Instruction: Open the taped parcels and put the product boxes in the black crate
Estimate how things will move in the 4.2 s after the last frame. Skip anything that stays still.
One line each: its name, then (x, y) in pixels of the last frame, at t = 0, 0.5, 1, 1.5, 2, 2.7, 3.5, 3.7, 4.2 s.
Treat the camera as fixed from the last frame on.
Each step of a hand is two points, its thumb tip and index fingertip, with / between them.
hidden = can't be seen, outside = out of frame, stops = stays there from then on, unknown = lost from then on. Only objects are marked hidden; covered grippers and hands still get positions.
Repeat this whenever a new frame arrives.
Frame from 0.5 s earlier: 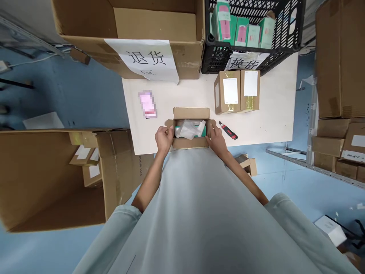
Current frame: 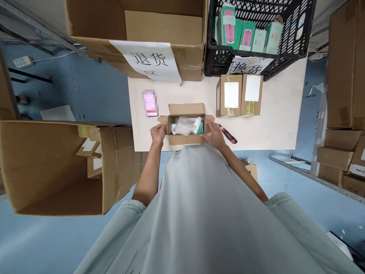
translucent plastic cushioning: (185, 126) (185, 126) (196, 125) (194, 125) (151, 125) (153, 127) stops
left hand: (165, 122)/(166, 128) (172, 129)/(177, 125) (196, 130)/(192, 122) (187, 130)/(190, 128) (156, 129)/(153, 126) unknown
right hand: (200, 132)/(206, 118) (202, 133)/(204, 121) (202, 134)/(201, 124) (202, 133)/(201, 124) (200, 132)/(200, 123) (200, 133)/(201, 122) (200, 139)/(198, 124) (199, 139)/(198, 123) (200, 138)/(200, 120)

